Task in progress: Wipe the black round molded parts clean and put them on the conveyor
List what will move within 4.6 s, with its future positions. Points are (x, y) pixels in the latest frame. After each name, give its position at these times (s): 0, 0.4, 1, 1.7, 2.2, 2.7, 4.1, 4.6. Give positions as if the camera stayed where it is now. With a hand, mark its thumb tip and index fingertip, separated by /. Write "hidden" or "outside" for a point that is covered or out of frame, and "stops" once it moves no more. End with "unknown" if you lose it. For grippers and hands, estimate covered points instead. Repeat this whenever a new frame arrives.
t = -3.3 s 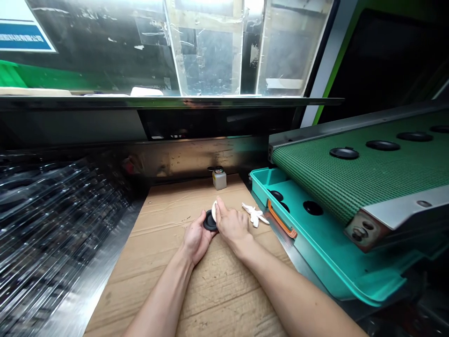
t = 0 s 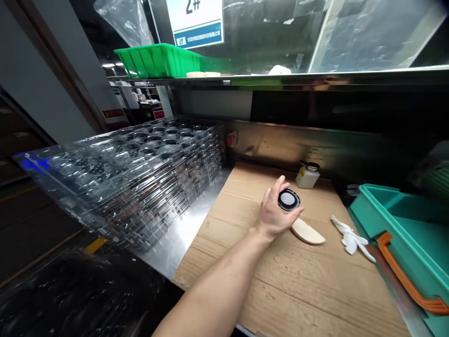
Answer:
black round molded cap: (288, 199) (289, 201) (287, 197) (282, 205) (280, 198) (288, 214) (297, 234) (284, 212)
cream half-round sponge pad: (308, 232) (308, 232) (306, 230) (294, 204) (301, 221) (307, 234) stops
small white cloth: (352, 240) (352, 240) (352, 240) (352, 240) (352, 240) (311, 211) (301, 219) (319, 219)
left hand: (303, 210)/(283, 176) (304, 212)/(285, 178) (301, 205)/(285, 177) (282, 196)/(293, 198) (277, 187)/(283, 187) (281, 198)/(303, 216) (306, 212)/(310, 239) (281, 203)/(298, 215)

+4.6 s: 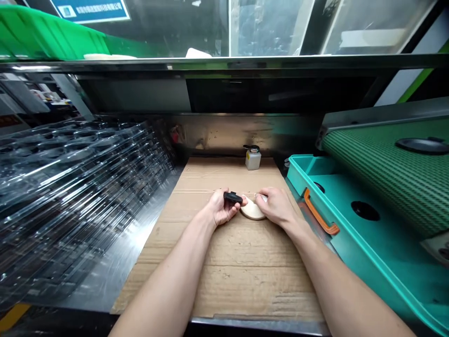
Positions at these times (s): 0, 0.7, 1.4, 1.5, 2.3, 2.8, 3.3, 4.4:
black round molded cap: (233, 198) (236, 201) (244, 211) (244, 211) (235, 203) (233, 196) (199, 177) (203, 176)
black round molded cap: (422, 145) (422, 145) (422, 145) (422, 145) (422, 145) (422, 145) (422, 145) (425, 130)
small white cloth: (261, 196) (255, 193) (244, 197) (244, 196) (257, 196) (272, 194) (276, 190) hidden
left hand: (230, 191)/(244, 197) (232, 189)/(246, 199) (242, 192)/(252, 205) (242, 191)/(252, 205) (235, 191)/(247, 201) (225, 180)/(240, 192) (211, 162)/(201, 174) outside/(420, 132)
right hand: (259, 196)/(257, 202) (254, 194)/(251, 195) (248, 200)/(249, 206) (247, 201)/(248, 206) (255, 195)/(254, 198) (267, 191)/(265, 193) (268, 189)/(266, 194) unknown

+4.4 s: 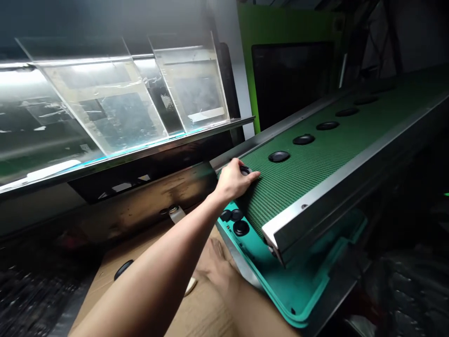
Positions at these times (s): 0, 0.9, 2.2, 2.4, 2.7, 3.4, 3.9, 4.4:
black round molded cap: (246, 171) (147, 290) (153, 285) (154, 287) (157, 285) (158, 291) (153, 286) (137, 288)
cream half-round sponge pad: (190, 285) (165, 272) (158, 285) (153, 300) (145, 307) (140, 309) (160, 273) (146, 333)
small white cloth: hidden (163, 298) (163, 298) (163, 298) (163, 298) (163, 298) (152, 297) (143, 296)
left hand: (262, 174)/(247, 171) (126, 286)/(146, 273) (138, 276)/(151, 267) (137, 276)/(154, 265) (147, 277)/(159, 268) (150, 278)/(160, 273) (137, 284)/(150, 271) (121, 289)/(141, 274)

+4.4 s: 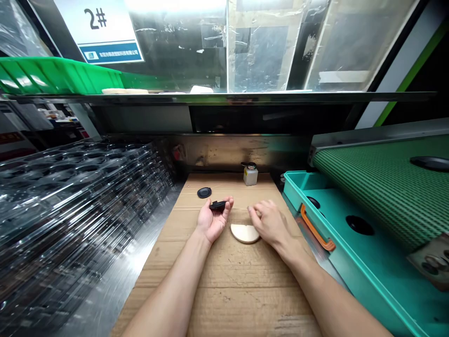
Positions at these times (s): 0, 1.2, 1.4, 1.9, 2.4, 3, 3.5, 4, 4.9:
black round molded cap: (218, 205) (246, 217) (244, 222) (247, 222) (235, 214) (237, 212) (228, 211) (234, 206) (197, 230)
small white cloth: (254, 211) (257, 197) (244, 208) (249, 209) (251, 200) (238, 218) (261, 202) (270, 209) (287, 221)
left hand: (212, 199)/(226, 197) (240, 203)/(254, 208) (239, 203)/(252, 213) (243, 205)/(252, 214) (227, 201)/(243, 203) (233, 200)/(245, 201) (220, 201)/(231, 199) (246, 211)/(227, 191) (205, 216)/(197, 226)
right hand: (253, 212)/(255, 218) (258, 203)/(255, 207) (250, 209)/(249, 213) (250, 213)/(250, 217) (255, 204)/(251, 205) (243, 220)/(242, 222) (263, 206)/(262, 210) (271, 209)/(273, 213) (235, 237)/(234, 225)

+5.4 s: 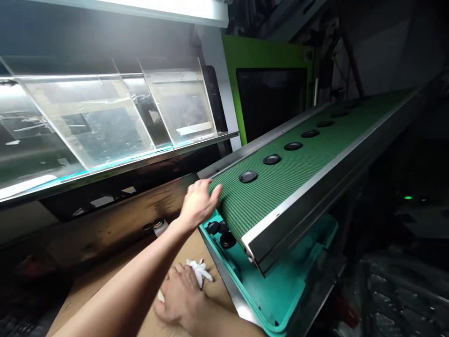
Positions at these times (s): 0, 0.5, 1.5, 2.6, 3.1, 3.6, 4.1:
black round molded cap: (213, 187) (193, 206) (120, 321) (125, 321) stops
cream half-round sponge pad: (162, 294) (164, 295) (112, 332) (136, 323) (143, 315) (137, 302) (145, 294)
left hand: (221, 189)/(214, 186) (196, 208)/(196, 201) (125, 303)/(144, 288) (127, 301)/(140, 290) (134, 299)/(146, 291) (133, 301)/(146, 293) (134, 300)/(144, 294)
right hand: (156, 306)/(161, 290) (162, 311)/(164, 294) (124, 325)/(124, 304) (141, 309)/(142, 300) (146, 308)/(146, 302) (142, 304)/(149, 294) (152, 289)/(159, 279)

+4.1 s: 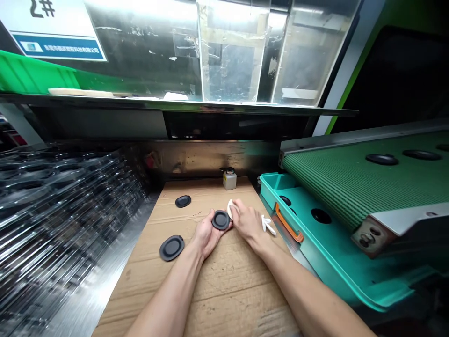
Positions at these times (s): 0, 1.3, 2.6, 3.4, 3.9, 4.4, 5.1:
black round molded cap: (220, 220) (226, 230) (225, 229) (205, 214) (221, 212) (214, 215) (218, 216)
cream half-round sponge pad: (230, 210) hidden hidden (227, 219) (218, 218) (240, 202) (232, 211)
small white cloth: (268, 225) (225, 217) (237, 223) (251, 226) (262, 229) stops
left hand: (216, 210)/(224, 210) (223, 212)/(233, 225) (222, 208)/(233, 224) (201, 207)/(209, 203) (216, 208)/(225, 205) (206, 210)/(217, 206) (214, 209)/(220, 206)
right hand: (233, 210)/(233, 206) (229, 220)/(229, 225) (238, 216)/(235, 220) (227, 228)/(224, 219) (220, 221)/(217, 213) (239, 205)/(240, 197) (231, 219)/(228, 211)

